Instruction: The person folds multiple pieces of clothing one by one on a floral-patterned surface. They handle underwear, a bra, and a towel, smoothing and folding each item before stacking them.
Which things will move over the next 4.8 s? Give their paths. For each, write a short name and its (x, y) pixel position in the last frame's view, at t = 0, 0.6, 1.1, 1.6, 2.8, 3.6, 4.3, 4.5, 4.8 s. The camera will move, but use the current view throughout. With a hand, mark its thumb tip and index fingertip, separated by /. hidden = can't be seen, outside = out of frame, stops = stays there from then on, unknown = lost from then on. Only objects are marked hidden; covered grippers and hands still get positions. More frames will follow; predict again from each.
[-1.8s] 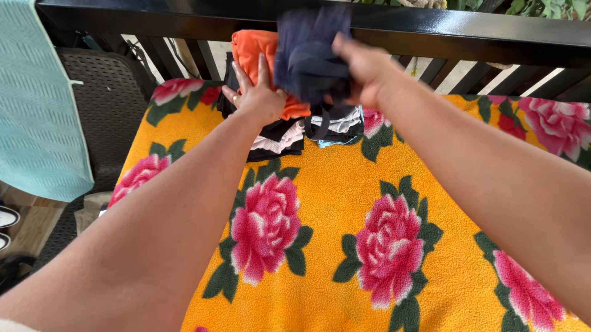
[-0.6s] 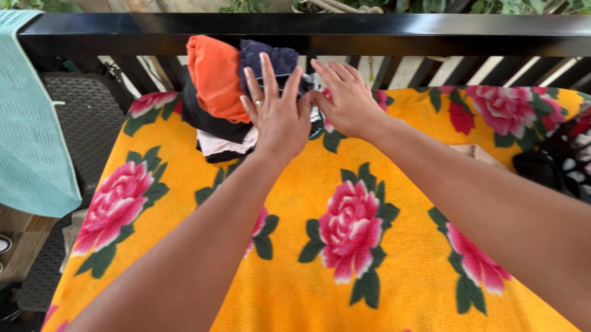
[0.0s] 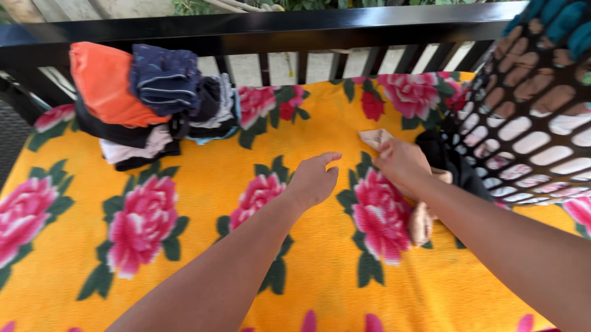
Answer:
small beige towel: (414, 186) (405, 195) (423, 203) (391, 197) (326, 183) (319, 186) (317, 179) stops
left hand: (335, 169)/(337, 156) (387, 167)/(386, 129) (352, 163)/(352, 162) (320, 199)/(327, 197) (304, 184)/(299, 177) (283, 225)/(287, 224) (291, 206)/(275, 163) (288, 205)/(274, 178) (281, 175)/(270, 182)
right hand: (374, 163)/(383, 151) (392, 158)/(380, 156) (391, 197)/(374, 182) (391, 179)/(355, 165) (351, 149)/(357, 128) (392, 224)/(374, 222) (350, 158)/(352, 157) (356, 166)/(353, 159) (351, 147)/(358, 145)

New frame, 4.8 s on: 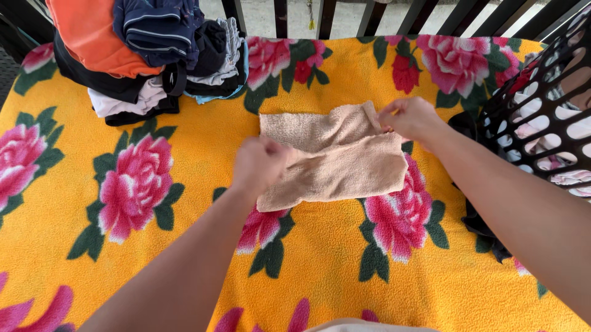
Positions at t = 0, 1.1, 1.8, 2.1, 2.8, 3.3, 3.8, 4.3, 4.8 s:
small beige towel: (331, 158) (328, 159) (326, 141) (327, 141) (328, 152) (331, 158) (319, 158) (370, 153) (372, 158)
left hand: (290, 152)/(277, 156) (262, 163)/(250, 162) (268, 153)/(258, 162) (269, 147)/(263, 155) (267, 185)/(264, 185) (256, 139)/(243, 140) (277, 162)/(259, 144) (357, 147)/(343, 127) (354, 146)/(348, 144)
right hand: (374, 125)/(382, 123) (388, 148)/(392, 142) (386, 124)/(384, 125) (383, 137)/(388, 133) (390, 149)/(404, 131) (387, 125)/(401, 102) (324, 143)/(324, 132) (376, 133)/(369, 125) (374, 148)/(377, 146)

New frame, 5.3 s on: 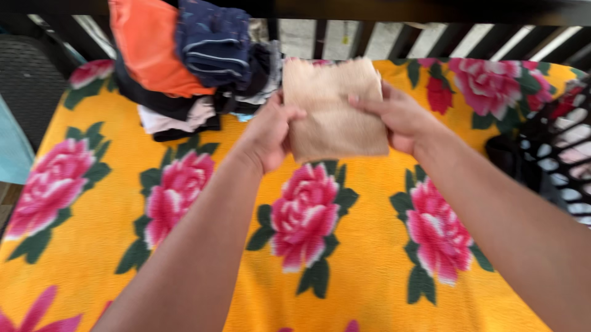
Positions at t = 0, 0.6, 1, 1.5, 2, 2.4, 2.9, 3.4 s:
small beige towel: (334, 109) (207, 23) (209, 26) (201, 39) stops
black lace-trimmed underwear: (519, 166) (519, 166) (519, 166) (519, 166) (519, 166) (515, 215) (450, 211) (416, 201)
left hand: (302, 111)/(297, 86) (178, 20)/outside (174, 23)/(169, 9) (252, 76)/(257, 58) (385, 169)/(388, 148) (453, 185)/(447, 172) (368, 166)/(361, 147) (395, 192)/(361, 209)
right hand: (350, 98)/(350, 83) (242, 4)/outside outside/(251, 5) (282, 35)/(289, 27) (448, 141)/(464, 118) (499, 188)/(501, 157) (464, 167)/(451, 158) (453, 217)/(447, 180)

